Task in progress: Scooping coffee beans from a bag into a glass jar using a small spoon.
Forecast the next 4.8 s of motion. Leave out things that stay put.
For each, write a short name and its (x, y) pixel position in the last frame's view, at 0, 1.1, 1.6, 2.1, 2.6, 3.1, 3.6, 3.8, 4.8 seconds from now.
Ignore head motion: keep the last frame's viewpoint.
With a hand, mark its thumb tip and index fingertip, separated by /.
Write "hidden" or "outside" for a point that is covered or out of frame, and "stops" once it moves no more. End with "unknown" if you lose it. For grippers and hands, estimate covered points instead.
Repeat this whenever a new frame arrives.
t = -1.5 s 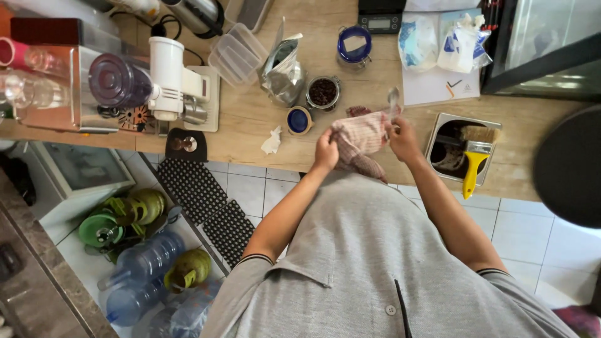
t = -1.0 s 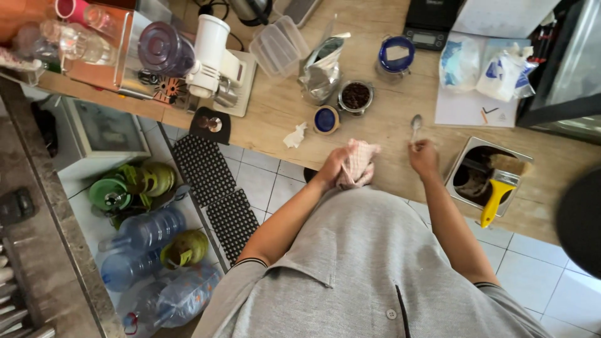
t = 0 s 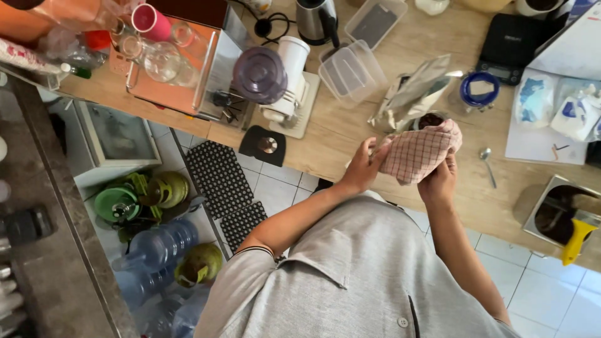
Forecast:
pink checkered cloth: (418, 152) (332, 143) (327, 135) (334, 131) stops
steel measuring scoop: hidden (413, 156) (451, 102) hidden hidden hidden hidden hidden hidden
silver foil coffee bag: (411, 94) (411, 94) (411, 94) (408, 97) (399, 96) (390, 94) (398, 97) (403, 96) (397, 101)
left hand: (387, 146)/(376, 139) (330, 140)/(337, 134) (368, 141)/(361, 119) (409, 128)/(393, 94) (401, 121)/(385, 89) (404, 126)/(395, 104) (404, 116)/(389, 75) (402, 115)/(390, 77) (385, 122)/(379, 94)
right hand: (442, 151)/(438, 154) (411, 149)/(409, 145) (453, 107)/(455, 101) (420, 99)/(423, 100) (410, 112)/(412, 118) (393, 108)/(392, 113) (389, 120)/(398, 114) (397, 114)/(402, 108) (398, 107)/(404, 110)

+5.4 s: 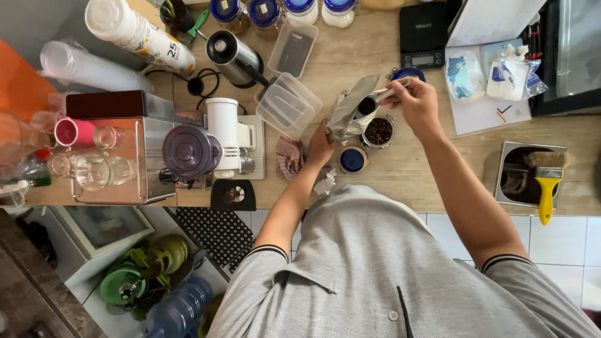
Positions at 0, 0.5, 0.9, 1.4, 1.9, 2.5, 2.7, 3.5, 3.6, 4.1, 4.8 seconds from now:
steel measuring scoop: (377, 98) (410, 105) (391, 133) (391, 139) (394, 135) (386, 139) (387, 143) (394, 138) (393, 137) (389, 139) (391, 134)
left hand: (343, 141)/(326, 117) (345, 159)/(340, 147) (373, 164)/(369, 139) (369, 168)/(369, 141) (372, 165)/(369, 139) (365, 168)/(368, 143) (365, 168)/(367, 144) (364, 165)/(367, 144) (363, 166)/(366, 144) (380, 167)/(372, 131) (390, 157)/(373, 123)
right hand: (397, 83)/(390, 86) (437, 94)/(432, 95) (395, 138)/(390, 135) (393, 137)/(391, 137) (395, 142)/(394, 142) (388, 144)/(385, 140) (389, 143)/(387, 141) (397, 140)/(395, 138) (396, 143)/(391, 140) (390, 144)/(388, 141) (396, 143)/(390, 141)

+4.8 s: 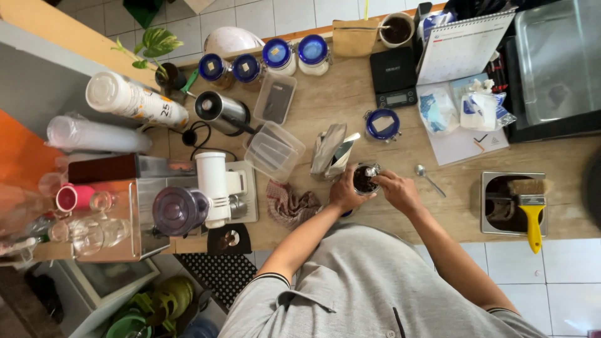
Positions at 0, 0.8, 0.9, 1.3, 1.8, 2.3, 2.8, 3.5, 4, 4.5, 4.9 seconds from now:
steel measuring scoop: (373, 174) (377, 210) (375, 220) (379, 245) (383, 258) (365, 268) (379, 245) (395, 234) (376, 231) (371, 231) (371, 231)
open glass jar of coffee beans: (365, 179) (367, 206) (366, 214) (371, 244) (373, 249) (374, 248) (369, 243) (372, 234) (368, 233) stops
left hand: (375, 196)/(357, 163) (376, 231)/(359, 184) (374, 238)/(357, 191) (375, 269)/(360, 219) (377, 269)/(361, 223) (373, 270)/(361, 223) (373, 265)/(357, 218) (377, 256)/(361, 209) (376, 257)/(360, 208) (373, 258)/(359, 209) (374, 252)/(358, 206)
right hand: (379, 182)/(373, 181) (382, 211)/(381, 215) (382, 217)/(381, 220) (391, 256)/(386, 255) (402, 256)/(391, 256) (383, 274)/(373, 276) (389, 260)/(386, 259) (419, 232)/(407, 230) (390, 241)/(387, 241) (385, 237)/(379, 237) (380, 228)/(378, 230)

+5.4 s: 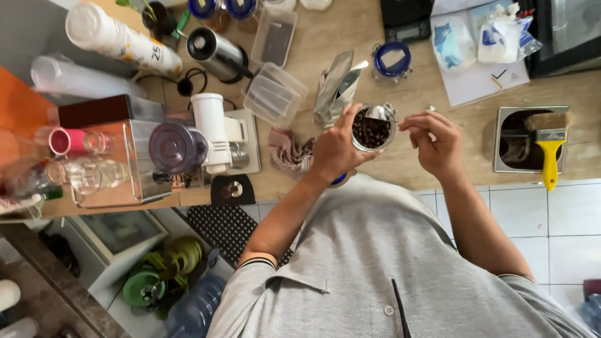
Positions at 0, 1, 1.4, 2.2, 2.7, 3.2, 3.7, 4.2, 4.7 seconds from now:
steel measuring scoop: (385, 116) (374, 120) (377, 129) (373, 123) (379, 122) (384, 120) (388, 109) (371, 120) (375, 117)
right hand: (408, 121)/(401, 126) (392, 127)/(386, 131) (383, 125)/(384, 128) (394, 130)/(385, 137) (409, 117)/(400, 124) (400, 110)/(391, 115) (411, 109)/(402, 113) (390, 127)/(383, 131) (386, 125)/(382, 126)

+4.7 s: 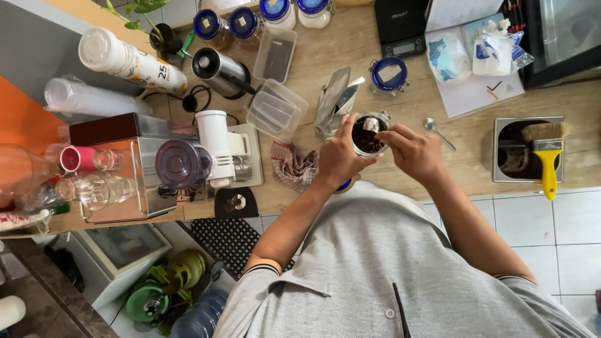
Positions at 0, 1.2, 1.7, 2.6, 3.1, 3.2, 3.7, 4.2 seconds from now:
steel measuring scoop: (374, 128) (362, 148) (375, 135) (371, 142) (386, 140) (384, 138) (386, 140) (391, 147)
left hand: (379, 157)/(358, 113) (379, 159)/(360, 113) (379, 157)/(359, 112) (381, 159)/(364, 114) (383, 159)/(364, 115) (383, 159)/(364, 115) (387, 162)/(369, 116) (378, 161)/(367, 123)
right hand: (385, 136)/(382, 137) (381, 150)/(375, 151) (385, 134)/(384, 135) (388, 147)/(382, 150) (394, 133)/(389, 137) (401, 131)/(394, 132) (407, 157)/(397, 159) (406, 169)/(394, 164)

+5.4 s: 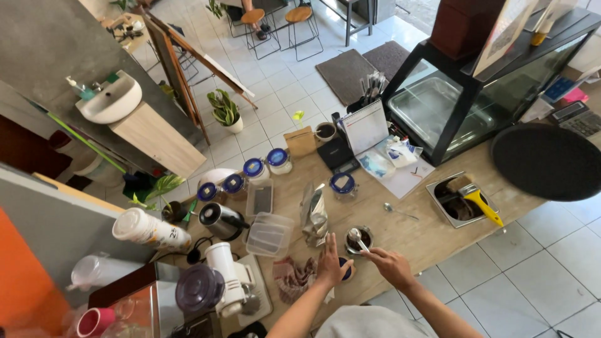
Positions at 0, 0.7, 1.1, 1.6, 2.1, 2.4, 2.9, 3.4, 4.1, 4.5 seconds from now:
steel measuring scoop: (360, 241) (358, 262) (356, 267) (363, 261) (389, 245) (412, 236) (430, 220) (426, 200) hidden hidden
silver foil coffee bag: (314, 215) (315, 199) (310, 204) (298, 205) (322, 184) (358, 184) (385, 187) (403, 204) (393, 206) (388, 208)
left hand: (351, 261)/(331, 233) (328, 224)/(326, 202) (317, 211)/(301, 194) (294, 194)/(294, 195) (320, 181)/(319, 180) (350, 179)/(354, 175) (379, 184)/(385, 186) (402, 208)/(404, 209) (391, 223)/(392, 220) (373, 232)/(364, 189)
right hand: (373, 259)/(362, 250) (369, 268)/(365, 262) (372, 276)/(366, 271) (380, 267)/(374, 262) (411, 248)/(401, 246) (437, 240)/(427, 237) (458, 223)/(446, 220) (431, 208)/(428, 205) (398, 212)/(399, 218) (403, 209)/(403, 214)

